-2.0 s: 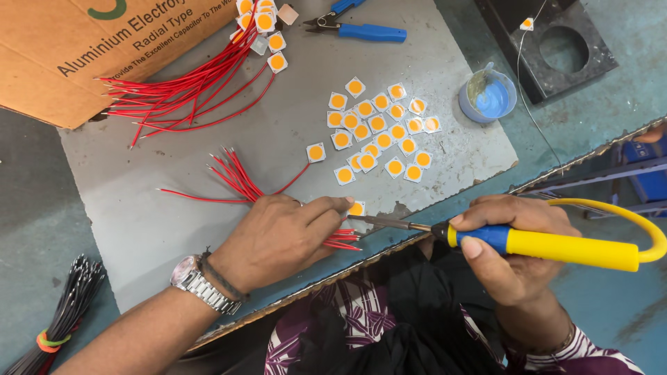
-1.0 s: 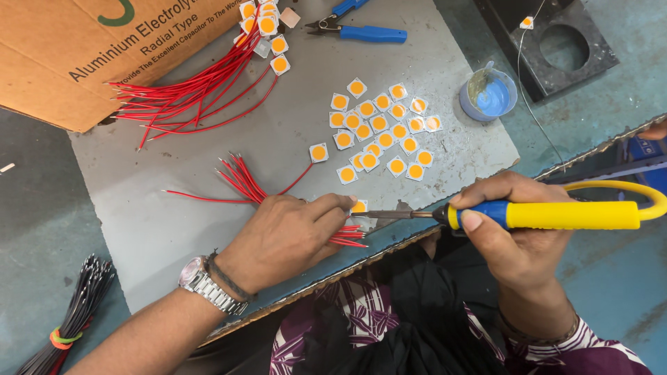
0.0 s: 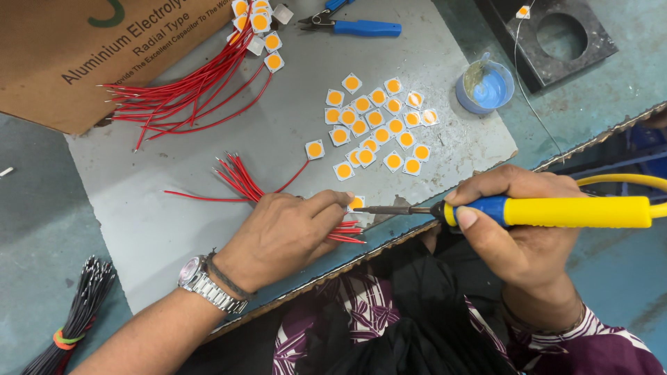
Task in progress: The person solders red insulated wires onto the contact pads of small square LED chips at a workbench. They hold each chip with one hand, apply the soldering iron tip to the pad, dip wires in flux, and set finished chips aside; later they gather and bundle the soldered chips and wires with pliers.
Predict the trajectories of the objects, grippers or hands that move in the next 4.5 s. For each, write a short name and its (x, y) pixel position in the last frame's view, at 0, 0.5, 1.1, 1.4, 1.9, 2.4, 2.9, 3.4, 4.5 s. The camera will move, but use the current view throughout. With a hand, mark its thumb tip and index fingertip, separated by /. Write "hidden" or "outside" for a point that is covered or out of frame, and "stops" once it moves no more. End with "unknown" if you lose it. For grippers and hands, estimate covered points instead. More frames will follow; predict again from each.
yellow and blue soldering iron: (500, 210) (470, 183) (384, 179) (379, 192) (379, 190) (380, 190) (379, 189) (388, 190) (471, 225)
small bunch of red wires: (258, 197) (185, 167) (180, 184) (210, 209) (226, 201) (236, 199) (258, 197) (260, 191) (258, 197)
square LED chip: (315, 149) (306, 134) (290, 114) stops
square LED chip: (355, 203) (288, 148) (295, 135) (302, 135) stops
square LED chip: (343, 170) (343, 170) (360, 191) (355, 191) (346, 192) (348, 196) (346, 197) stops
left hand: (331, 245)/(335, 213) (268, 177)/(265, 159) (270, 159)/(262, 153) (301, 191)/(282, 194) (302, 213)/(298, 207) (309, 221)/(307, 208) (329, 228)/(335, 206) (335, 224)/(346, 202) (331, 227)/(333, 213)
right hand: (465, 210)/(462, 196) (457, 197)/(460, 160) (353, 206)/(363, 181) (349, 217)/(356, 189) (362, 215)/(365, 192) (361, 209)/(365, 185) (360, 209)/(367, 185) (369, 208)/(374, 185) (448, 217)/(443, 207)

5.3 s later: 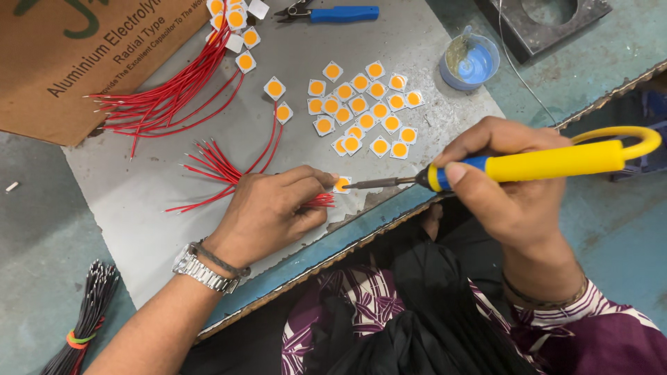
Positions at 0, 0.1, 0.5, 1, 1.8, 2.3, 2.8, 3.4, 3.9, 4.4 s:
yellow and blue soldering iron: (482, 171) (477, 171) (468, 180) (552, 164) (606, 132) (595, 135) (429, 138) (401, 156) (391, 164) (416, 171)
small bunch of red wires: (240, 180) (240, 181) (242, 181) (243, 182) (247, 179) (179, 176) (194, 181) (227, 183) (244, 185) (250, 181)
square LED chip: (341, 184) (342, 185) (345, 183) (347, 184) (350, 183) (280, 97) (281, 82) (286, 77) stops
square LED chip: (379, 147) (379, 147) (379, 147) (379, 147) (379, 147) (379, 147) (379, 147) (365, 178) (354, 186) (351, 187)
left hand: (323, 211)/(325, 191) (323, 212)/(327, 190) (327, 212)/(329, 191) (327, 210)/(329, 191) (329, 209)/(333, 189) (265, 146)/(244, 132) (277, 148)/(275, 140) (312, 177)/(297, 178) (327, 204)/(328, 190) (333, 217)/(340, 186)
right hand: (455, 166)/(451, 164) (447, 168)/(444, 166) (436, 174)/(432, 175) (540, 157)/(532, 151) (630, 131)/(622, 133) (606, 148)/(590, 103) (409, 152)/(414, 135) (371, 188)/(381, 153) (364, 193)/(364, 162) (389, 183)/(393, 148)

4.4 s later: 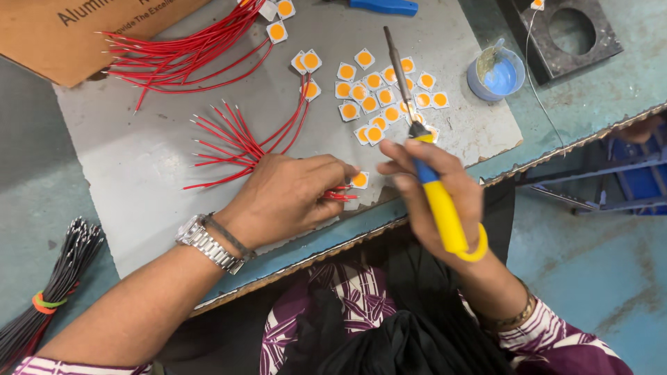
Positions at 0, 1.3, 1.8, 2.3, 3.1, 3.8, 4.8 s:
yellow and blue soldering iron: (427, 172) (507, 203) (521, 200) (503, 198) (512, 193) (518, 196) (415, 133)
small bunch of red wires: (260, 158) (260, 160) (259, 160) (260, 159) (257, 157) (258, 156) (206, 148)
square LED chip: (360, 179) (360, 178) (359, 179) (357, 179) (356, 177) (357, 177) (315, 85)
square LED chip: (420, 147) (420, 147) (420, 147) (420, 147) (420, 147) (420, 147) (386, 151)
square LED chip: (429, 134) (429, 134) (429, 134) (429, 134) (429, 134) (429, 134) (397, 144)
left hand: (337, 207)/(349, 177) (342, 206)/(349, 176) (338, 207)/(349, 177) (336, 207)/(344, 181) (339, 203)/(341, 185) (340, 204)/(344, 182) (297, 127)/(285, 107)
right hand: (398, 180)/(409, 147) (468, 196)/(473, 183) (484, 190)/(486, 182) (467, 192)/(466, 181) (472, 184)/(469, 176) (476, 183)/(491, 185) (395, 145)/(396, 118)

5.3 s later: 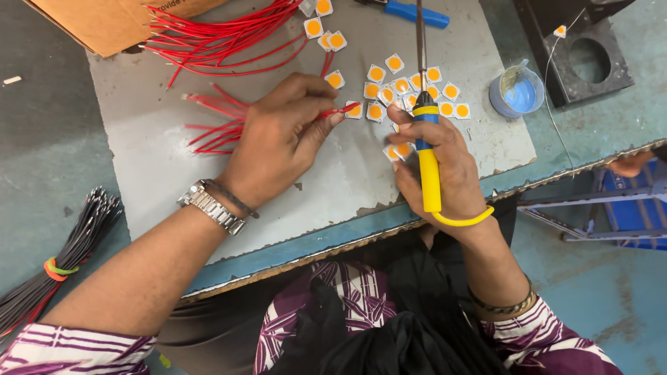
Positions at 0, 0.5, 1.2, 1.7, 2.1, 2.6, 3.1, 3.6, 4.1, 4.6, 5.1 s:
yellow and blue soldering iron: (426, 141) (428, 145) (440, 157) (428, 164) (420, 161) (417, 165) (554, 177) (527, 169) (627, 163) (637, 186) (628, 185)
small bunch of red wires: (246, 126) (270, 141) (273, 139) (274, 142) (283, 145) (287, 142) (290, 151) (291, 152) (285, 150) stops
square LED chip: (393, 153) (394, 160) (392, 170) (387, 170) (382, 172) (378, 175) (379, 176) (381, 174) (377, 174) stops
square LED chip: (403, 150) (403, 168) (412, 172) stops
left hand: (334, 120)/(333, 106) (357, 164)/(357, 147) (343, 175)/(345, 162) (342, 184)/(335, 169) (348, 188)/(349, 173) (352, 203)/(362, 174) (354, 197)/(357, 181) (355, 195)/(359, 178) (349, 197)/(359, 175) (357, 208)/(363, 172) (357, 209)/(357, 177)
right hand: (402, 166)/(407, 135) (399, 173)/(406, 137) (405, 178)/(421, 143) (391, 182)/(409, 155) (391, 182)/(403, 153) (393, 180)/(400, 153) (549, 178)/(542, 149) (508, 159)/(501, 154) (616, 169)/(611, 146) (643, 175)/(622, 174) (630, 169)/(612, 170)

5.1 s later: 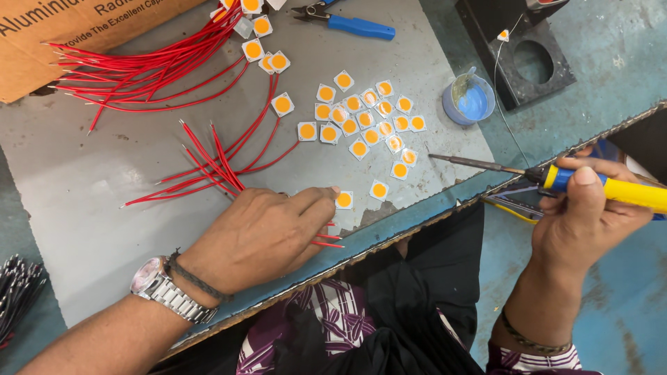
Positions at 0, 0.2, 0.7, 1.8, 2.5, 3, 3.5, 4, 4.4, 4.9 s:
yellow and blue soldering iron: (589, 184) (591, 189) (570, 200) (487, 221) (496, 217) (495, 214) (502, 211) (571, 249) (488, 269) (495, 272)
square LED chip: (343, 199) (344, 200) (342, 201) (341, 201) (342, 201) (343, 201) (344, 202) (344, 202) (343, 209) (341, 214)
left hand: (325, 238)/(321, 205) (324, 239)/(320, 206) (322, 242)/(323, 203) (322, 247)/(322, 207) (323, 247)/(323, 206) (329, 249)/(323, 207) (329, 245)/(326, 202) (331, 235)/(327, 210) (321, 243)/(321, 219) (315, 236)/(320, 217)
right hand: (589, 169)/(573, 170) (596, 176)/(580, 174) (572, 191)/(549, 188) (457, 219)/(456, 208) (465, 213)/(463, 197) (459, 208)/(458, 196) (467, 202)/(469, 198) (564, 251)/(566, 223) (468, 274)/(490, 255) (477, 281)/(499, 261)

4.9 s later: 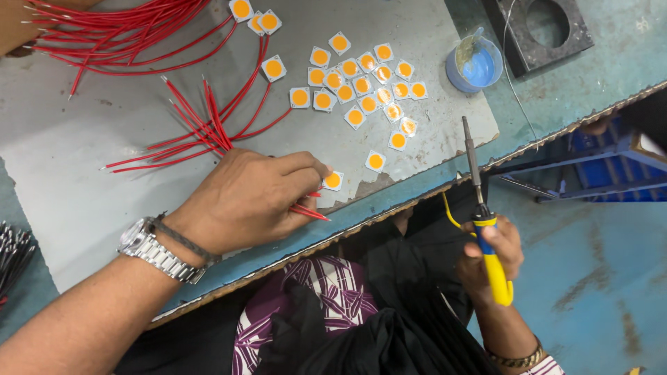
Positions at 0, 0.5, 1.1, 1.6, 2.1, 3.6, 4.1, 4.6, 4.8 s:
yellow and blue soldering iron: (487, 242) (526, 197) (496, 170) (509, 161) (493, 171) (497, 169) (489, 168) (499, 168) (491, 168)
left hand: (306, 202)/(311, 183) (319, 217)/(314, 182) (318, 214)/(318, 177) stops
right hand: (468, 250)/(491, 231) (517, 194)/(503, 180) (478, 160)/(471, 152) (496, 149)/(486, 147) (469, 162)/(465, 153) (472, 159)/(474, 152) (462, 159)/(462, 155) (477, 159)/(475, 154) (468, 158)/(468, 152)

